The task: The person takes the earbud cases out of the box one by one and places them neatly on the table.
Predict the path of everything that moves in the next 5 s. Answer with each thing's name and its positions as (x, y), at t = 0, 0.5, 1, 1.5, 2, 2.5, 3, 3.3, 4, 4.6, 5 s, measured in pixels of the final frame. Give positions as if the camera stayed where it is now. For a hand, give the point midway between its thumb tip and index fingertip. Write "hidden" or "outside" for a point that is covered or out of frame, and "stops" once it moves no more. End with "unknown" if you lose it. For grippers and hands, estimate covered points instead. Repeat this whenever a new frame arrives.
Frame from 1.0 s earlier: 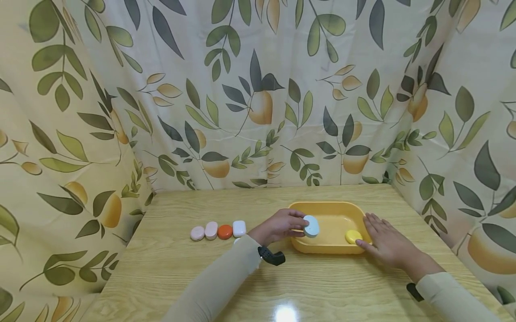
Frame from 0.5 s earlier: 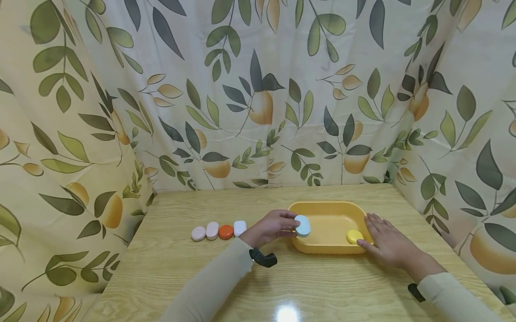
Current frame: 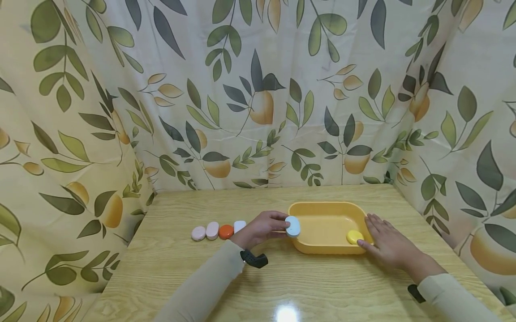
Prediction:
light blue earbud case: (293, 226) (282, 228) (271, 232) (259, 236) (245, 234) (232, 239) (226, 247) stops
left hand: (300, 221) (289, 224) (279, 228) (267, 232) (253, 230) (240, 235) (235, 242) (234, 244) (236, 242) stops

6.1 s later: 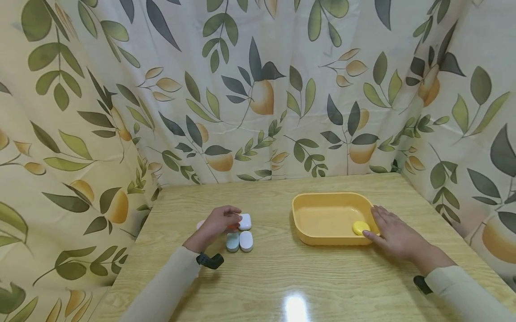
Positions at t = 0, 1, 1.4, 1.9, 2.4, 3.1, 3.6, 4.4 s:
left hand: (251, 214) (280, 213) (293, 212) (306, 211) (314, 213) (327, 215) (335, 216) (346, 219)

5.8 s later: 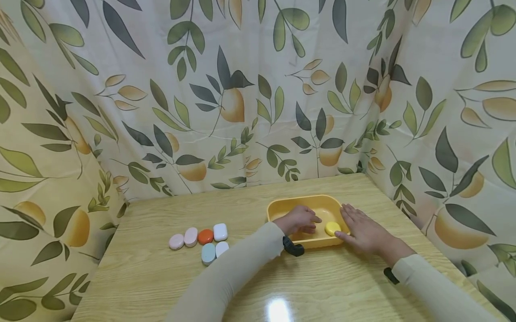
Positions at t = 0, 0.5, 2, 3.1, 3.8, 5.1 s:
round yellow earbud case: (333, 229) (333, 229) (338, 226) (325, 221) (309, 217) (283, 218)
left hand: (328, 219) (333, 222) (347, 229) (334, 218) (319, 214) (292, 215)

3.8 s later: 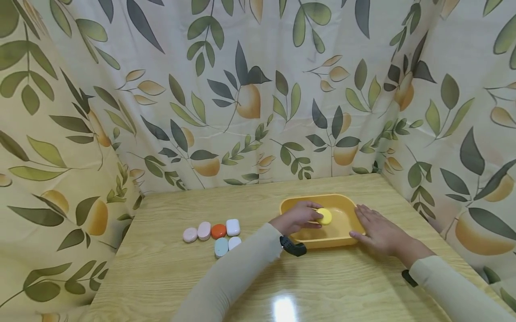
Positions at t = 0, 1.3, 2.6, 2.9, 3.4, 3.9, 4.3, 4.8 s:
round yellow earbud case: (323, 216) (297, 217) (269, 227) (265, 226) (251, 222) (238, 221) (230, 224) (222, 228)
left hand: (334, 213) (306, 214) (277, 223) (273, 223) (260, 218) (247, 217) (238, 220) (230, 222)

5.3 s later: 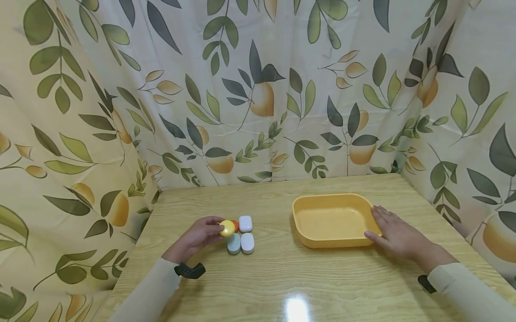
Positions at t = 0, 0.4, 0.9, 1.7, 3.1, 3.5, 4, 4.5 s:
round yellow earbud case: (227, 228) (221, 233) (218, 238) (215, 246) stops
left hand: (234, 224) (229, 228) (225, 234) (224, 241) (217, 242) (197, 242) (178, 245) unknown

